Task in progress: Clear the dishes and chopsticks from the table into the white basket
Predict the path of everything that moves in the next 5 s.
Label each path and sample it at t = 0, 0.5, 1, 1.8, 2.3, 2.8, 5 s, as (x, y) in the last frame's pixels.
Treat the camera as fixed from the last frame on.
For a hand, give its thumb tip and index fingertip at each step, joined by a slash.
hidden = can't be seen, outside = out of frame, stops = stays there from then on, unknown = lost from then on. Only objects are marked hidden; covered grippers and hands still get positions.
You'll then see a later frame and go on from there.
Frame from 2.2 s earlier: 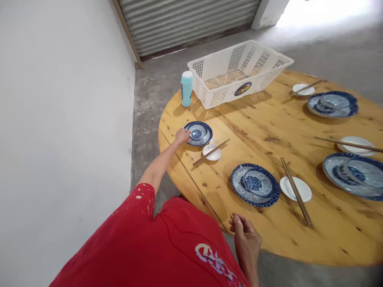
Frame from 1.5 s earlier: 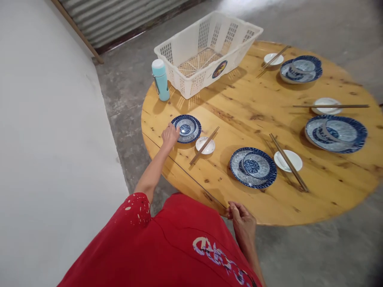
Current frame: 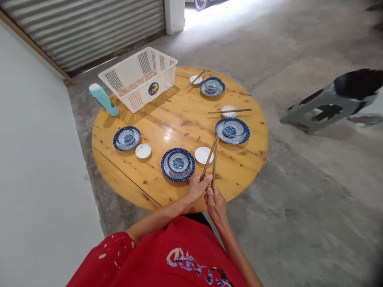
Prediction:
pair of wooden chopsticks: (209, 159) (225, 155) (282, 141) (253, 113) (250, 98) (278, 70) hidden
pair of wooden chopsticks: (215, 162) (229, 154) hidden hidden hidden hidden hidden
pair of wooden chopsticks: (230, 111) (230, 111) (230, 111) (229, 113) (265, 88) (290, 63) hidden
left hand: (213, 173)/(208, 181) (231, 172)/(229, 180) (303, 156)/(298, 163) (272, 113)/(274, 122) (268, 97)/(271, 103) (300, 65)/(297, 76) unknown
right hand: (208, 186)/(205, 191) (220, 188)/(221, 180) unknown

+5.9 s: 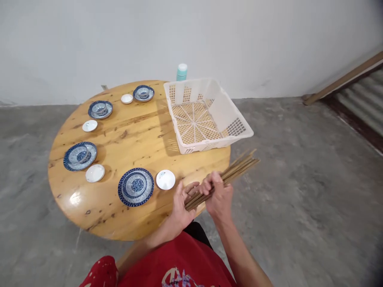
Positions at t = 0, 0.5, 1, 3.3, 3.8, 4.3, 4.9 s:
pair of wooden chopsticks: (223, 180) (222, 157) (239, 150) hidden hidden (219, 126) (229, 136)
left hand: (184, 180)/(197, 184) (178, 166)/(186, 168) (192, 152)/(202, 156) (156, 213)/(156, 213) (154, 214)/(155, 214) (156, 219)/(157, 218) (158, 217)/(157, 217)
right hand: (213, 170)/(213, 182) (196, 164)/(195, 164) (201, 160)/(203, 164) unknown

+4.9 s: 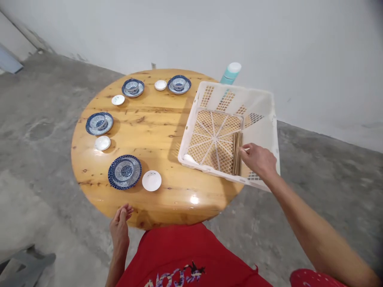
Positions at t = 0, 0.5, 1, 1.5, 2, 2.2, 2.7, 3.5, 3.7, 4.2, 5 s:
left hand: (124, 207)/(127, 206) (135, 222)/(140, 222) (111, 237)/(120, 232) outside (34, 249)/(53, 242) (31, 216)/(48, 213) (49, 181)/(60, 182) (44, 131)/(53, 135) (55, 124)/(63, 127) (79, 91)/(84, 96) (143, 75)/(140, 76)
right hand: (240, 150)/(243, 150) (197, 209)/(193, 206) (168, 232)/(167, 228) (80, 283)/(88, 280) (70, 234)/(74, 237) (70, 209)/(72, 212) (63, 183)/(66, 186) (42, 136)/(47, 141) (52, 126)/(58, 132) (78, 104)/(82, 111) (93, 101)/(97, 109)

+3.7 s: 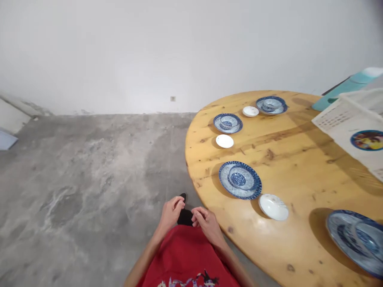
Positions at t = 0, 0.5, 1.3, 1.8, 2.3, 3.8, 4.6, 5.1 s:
small white dish: (251, 111) (251, 111) (251, 111) (252, 109) (256, 104) hidden (232, 139) (285, 192)
small white dish: (224, 141) (224, 141) (224, 141) (224, 141) (224, 141) (224, 141) (230, 139) (282, 192)
left hand: (181, 202)/(185, 203) (189, 143)/(190, 148) (236, 104)/(233, 106) (247, 107)/(244, 110) (248, 100)/(244, 104) unknown
right hand: (193, 210)/(191, 215) (210, 161)/(204, 168) (213, 150)/(208, 158) (209, 155)/(203, 165) (213, 147)/(208, 155) (216, 155)/(209, 161) (214, 161)/(206, 168) (264, 215)/(250, 215)

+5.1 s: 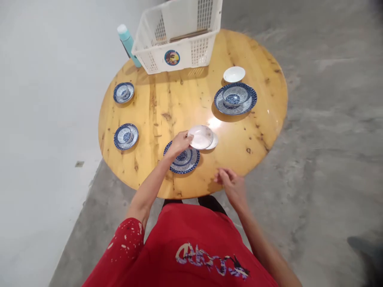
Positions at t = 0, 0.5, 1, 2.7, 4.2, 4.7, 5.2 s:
small white dish: (200, 137) (220, 139) (210, 139) (297, 138) (313, 53) (261, 54) (243, 66)
left hand: (192, 136)/(193, 140) (210, 137)/(211, 142) (200, 137)/(201, 136) (294, 139)/(283, 139) (310, 59)/(292, 64) (261, 65)/(259, 70) (246, 76)/(238, 85)
right hand: (218, 168)/(216, 171) (224, 143)/(225, 147) unknown

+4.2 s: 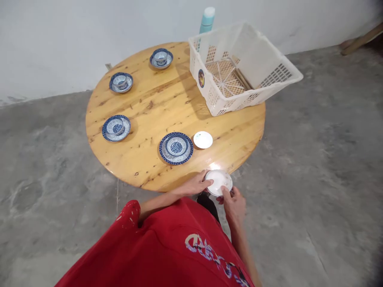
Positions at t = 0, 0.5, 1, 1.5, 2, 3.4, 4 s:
small white dish: (218, 183) (214, 148) (202, 142) (203, 140) (203, 143) (201, 142) (215, 136)
small white dish: (203, 140) (203, 140) (203, 140) hidden hidden (202, 143) (216, 138)
left hand: (214, 182)/(215, 175) (208, 152)/(208, 154) (199, 146)/(195, 145) (200, 146)/(191, 144) (201, 148)/(192, 146) unknown
right hand: (222, 186)/(223, 190) (220, 148)/(220, 150) (210, 139)/(209, 139) (210, 138)/(207, 134) (210, 138)/(207, 135) (206, 138)/(202, 139) (220, 133)/(215, 131)

